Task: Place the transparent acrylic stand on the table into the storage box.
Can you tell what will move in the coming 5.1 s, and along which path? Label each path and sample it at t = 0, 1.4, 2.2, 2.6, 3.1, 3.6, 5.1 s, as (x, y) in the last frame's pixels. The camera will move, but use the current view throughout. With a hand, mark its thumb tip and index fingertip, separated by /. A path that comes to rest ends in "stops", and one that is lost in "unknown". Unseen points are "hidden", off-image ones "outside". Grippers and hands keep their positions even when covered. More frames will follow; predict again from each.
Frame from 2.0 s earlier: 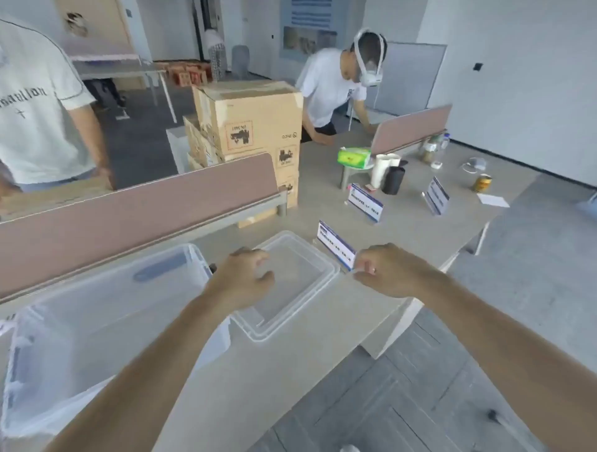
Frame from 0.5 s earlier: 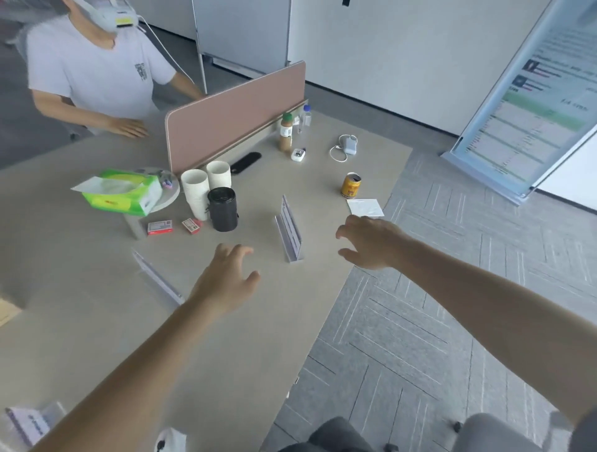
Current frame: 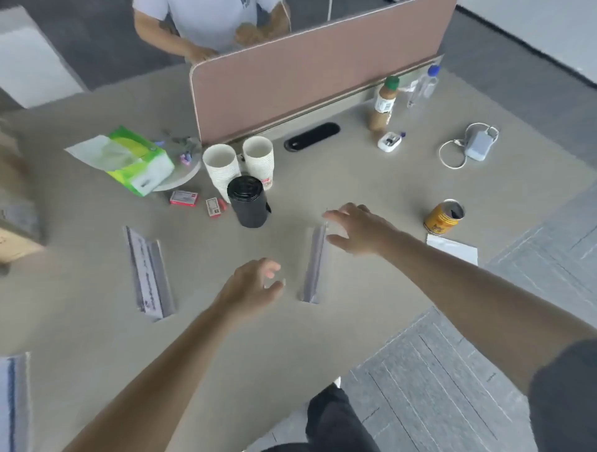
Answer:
transparent acrylic sign stand: (314, 264) (111, 359) outside hidden hidden hidden outside
left hand: (282, 280)/(278, 267) (100, 422)/(111, 379) outside unknown
right hand: (327, 235)/(325, 215) (86, 334)/(100, 270) unknown

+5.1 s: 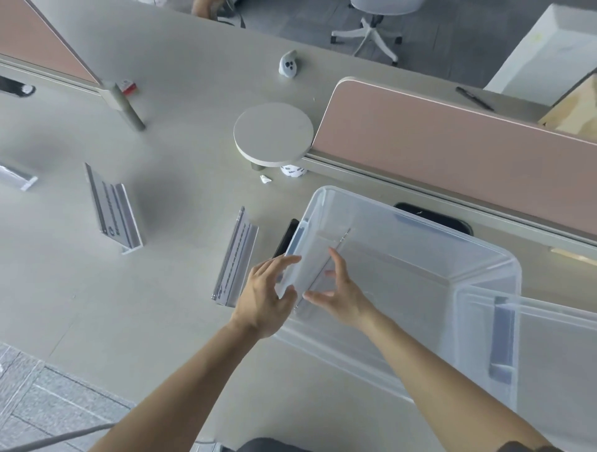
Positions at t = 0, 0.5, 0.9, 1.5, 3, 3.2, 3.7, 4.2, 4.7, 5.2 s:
transparent acrylic sign stand: (322, 268) (310, 260) stops
left hand: (290, 289)/(299, 259) (288, 289)/(299, 259) (299, 289)/(300, 259) (380, 358)/(390, 358) outside outside outside outside outside outside
right hand: (304, 294)/(328, 248) (295, 293)/(310, 243) (299, 288)/(310, 242) (513, 444)/(507, 441) outside outside outside outside outside outside

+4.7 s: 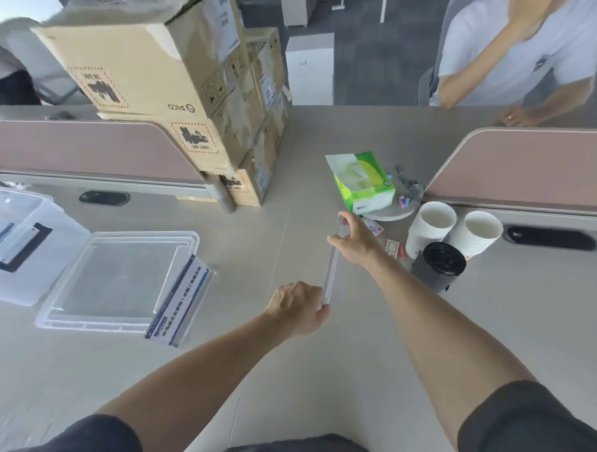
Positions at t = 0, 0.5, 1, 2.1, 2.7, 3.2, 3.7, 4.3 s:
transparent acrylic sign stand: (333, 262) (276, 276) (68, 304) outside outside outside outside outside
left hand: (328, 299)/(315, 301) (274, 335)/(253, 341) (72, 370)/(26, 397) outside outside outside outside outside
right hand: (330, 239)/(339, 217) (262, 229)/(279, 192) (92, 246)/(123, 197) outside outside outside outside outside

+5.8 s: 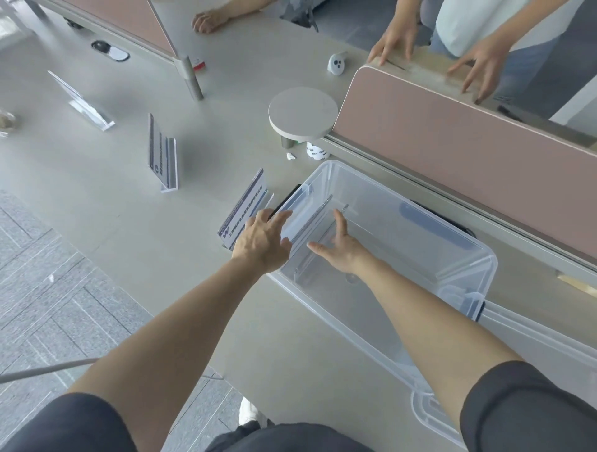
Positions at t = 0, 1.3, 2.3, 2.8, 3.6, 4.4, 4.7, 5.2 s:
transparent acrylic sign stand: outside outside outside outside outside outside outside (463, 431)
left hand: (287, 237)/(288, 210) outside outside outside outside outside outside outside
right hand: (309, 242)/(336, 210) outside outside outside outside outside outside (527, 421)/(532, 312)

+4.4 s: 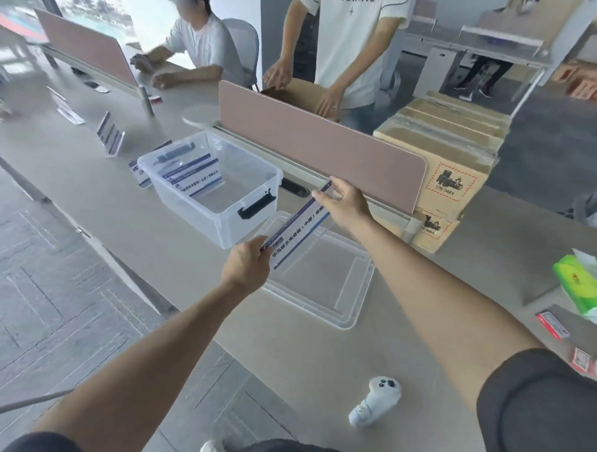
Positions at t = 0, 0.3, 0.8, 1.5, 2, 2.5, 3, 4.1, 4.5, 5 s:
transparent acrylic sign stand: (298, 227) (217, 202) (175, 163) (197, 138) (193, 140) (204, 179) (206, 191) (198, 177) stops
left hand: (266, 248)/(266, 255) (181, 225)/(186, 228) (140, 187)/(140, 195) (173, 146)/(163, 149) (161, 142)/(175, 151) (167, 161)/(171, 151) stops
right hand: (312, 191)/(329, 178) (223, 158)/(252, 145) (177, 128)/(211, 122) (205, 110)/(223, 120) (188, 107)/(211, 114) (205, 151)/(225, 161) (211, 165)/(227, 174) (178, 171)/(216, 159) (178, 170)/(217, 159) (182, 173)/(217, 159)

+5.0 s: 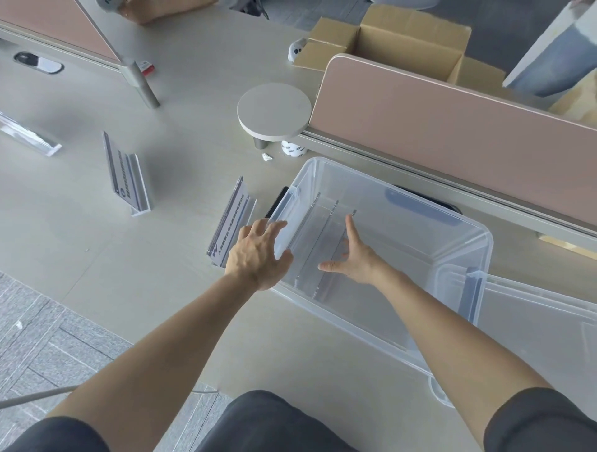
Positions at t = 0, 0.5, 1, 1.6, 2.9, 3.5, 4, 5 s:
transparent acrylic sign stand: (230, 222) (230, 222) (233, 218) (199, 139) (378, 274) (366, 277) (367, 277) (355, 264)
left hand: (290, 248)/(284, 220) (229, 228)/(217, 208) (216, 238)/(218, 244) (191, 180)/(181, 191) (323, 257)/(327, 235) (292, 240)/(286, 206) (287, 239)/(287, 208) (287, 239)/(286, 206)
right hand: (315, 266)/(348, 212) (273, 183)/(278, 185) (222, 182)/(245, 184) (178, 94)/(195, 85) (396, 218)/(389, 219) (371, 230)/(371, 241) (358, 299)/(374, 236) (337, 277)/(372, 219)

